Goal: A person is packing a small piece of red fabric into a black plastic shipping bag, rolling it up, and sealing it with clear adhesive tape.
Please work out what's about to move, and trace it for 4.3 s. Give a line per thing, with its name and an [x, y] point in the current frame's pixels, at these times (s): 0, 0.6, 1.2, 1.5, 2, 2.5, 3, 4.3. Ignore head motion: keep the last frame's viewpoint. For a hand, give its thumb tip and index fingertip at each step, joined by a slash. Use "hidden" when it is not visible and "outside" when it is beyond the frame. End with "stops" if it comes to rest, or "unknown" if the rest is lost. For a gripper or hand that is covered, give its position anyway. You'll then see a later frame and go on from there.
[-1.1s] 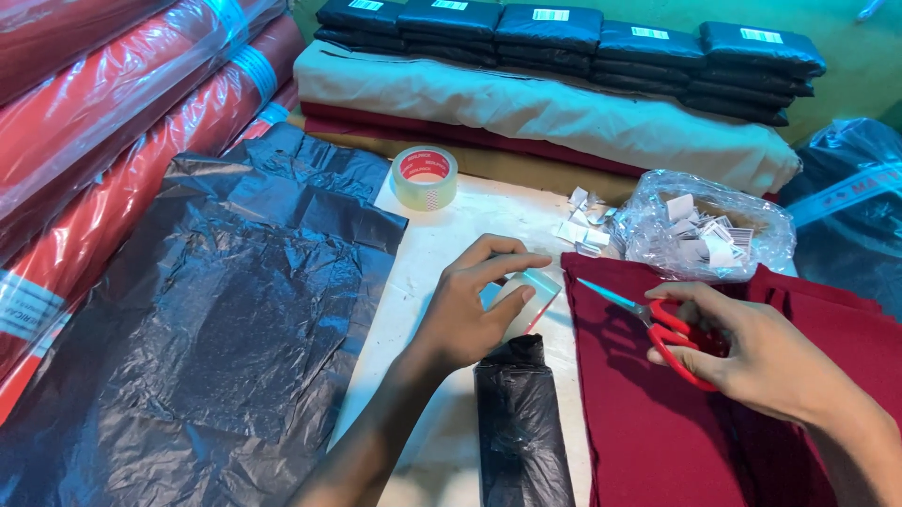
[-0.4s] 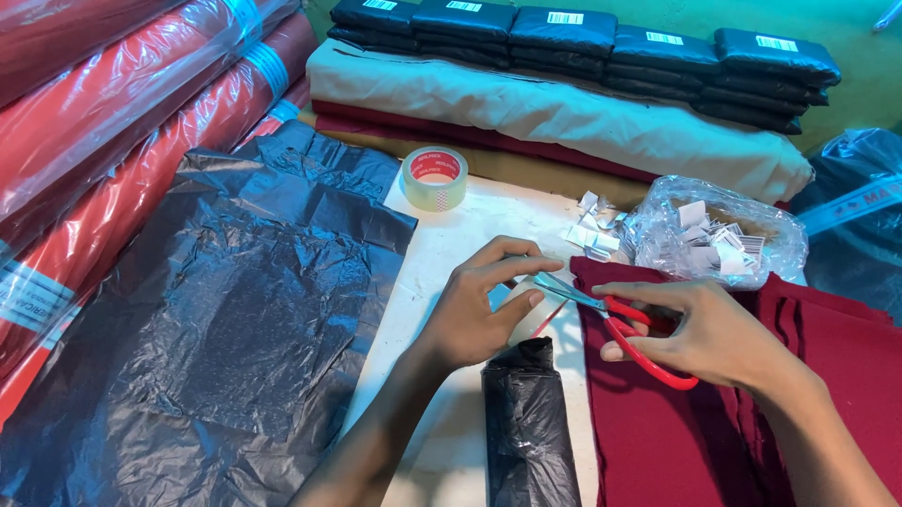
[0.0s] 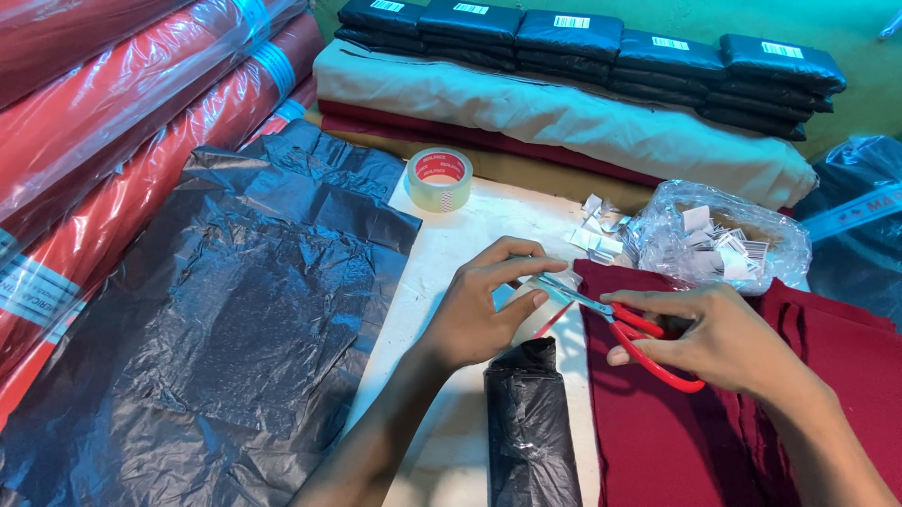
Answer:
red-handled scissors: [626, 323] [645, 324] [641, 340] [651, 348] stops
clear tape roll with red core: [541, 306] [539, 303] [540, 303] [540, 310] [557, 289] [506, 313] stops
rolled black plastic package: [530, 430] [530, 430] [530, 430] [530, 430] [536, 451] [533, 461] [533, 464] [541, 463]
left hand: [541, 292]/[564, 263] [543, 294]/[563, 259] [543, 295]/[556, 261] [518, 323]/[528, 288] [515, 390]/[522, 386] [512, 425]/[519, 391] [515, 439]/[518, 390] [536, 469]/[543, 450]
right hand: [615, 362]/[607, 297] [638, 361]/[649, 301] [594, 352]/[603, 328] [550, 328]/[550, 349] [551, 324]/[548, 301] [542, 429]/[522, 389] [545, 446]/[531, 406] [569, 382]/[552, 388]

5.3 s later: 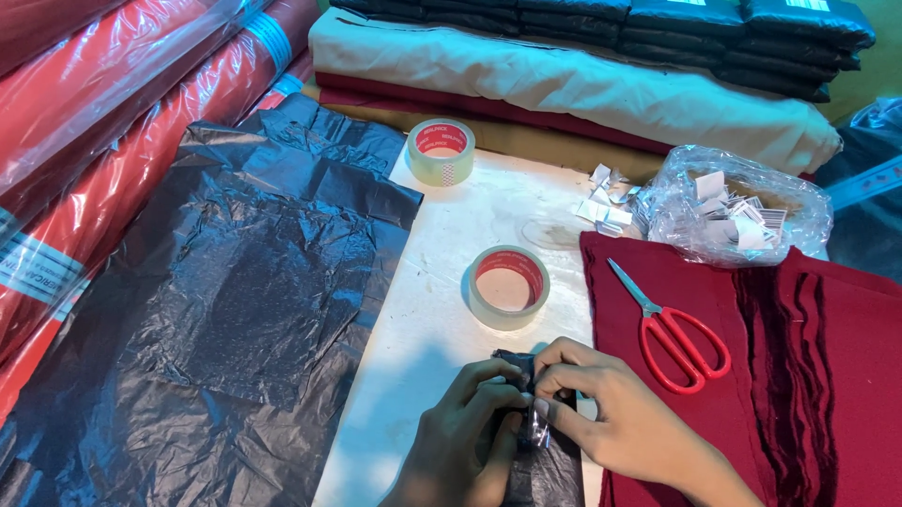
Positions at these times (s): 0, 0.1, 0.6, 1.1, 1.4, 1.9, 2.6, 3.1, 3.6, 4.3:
rolled black plastic package: [543, 441] [542, 441] [540, 442] [538, 443] [538, 444] [537, 444] [538, 441] [541, 441] [525, 438] [561, 422]
left hand: [515, 415]/[523, 401] [515, 413]/[521, 399] [515, 415]/[522, 400] [526, 446]/[534, 399] [533, 446]/[537, 398] [526, 446]/[536, 398] [507, 415]/[522, 406] [516, 402]/[528, 372] [509, 380]/[510, 374] [510, 426]/[506, 400]
right hand: [536, 402]/[545, 417] [535, 403]/[543, 418] [536, 412]/[545, 428] [536, 416]/[547, 425] [538, 421]/[544, 423] [536, 414]/[544, 413] [543, 404]/[538, 400] [552, 410]/[554, 409] [575, 386]/[568, 397] [615, 379]/[598, 370]

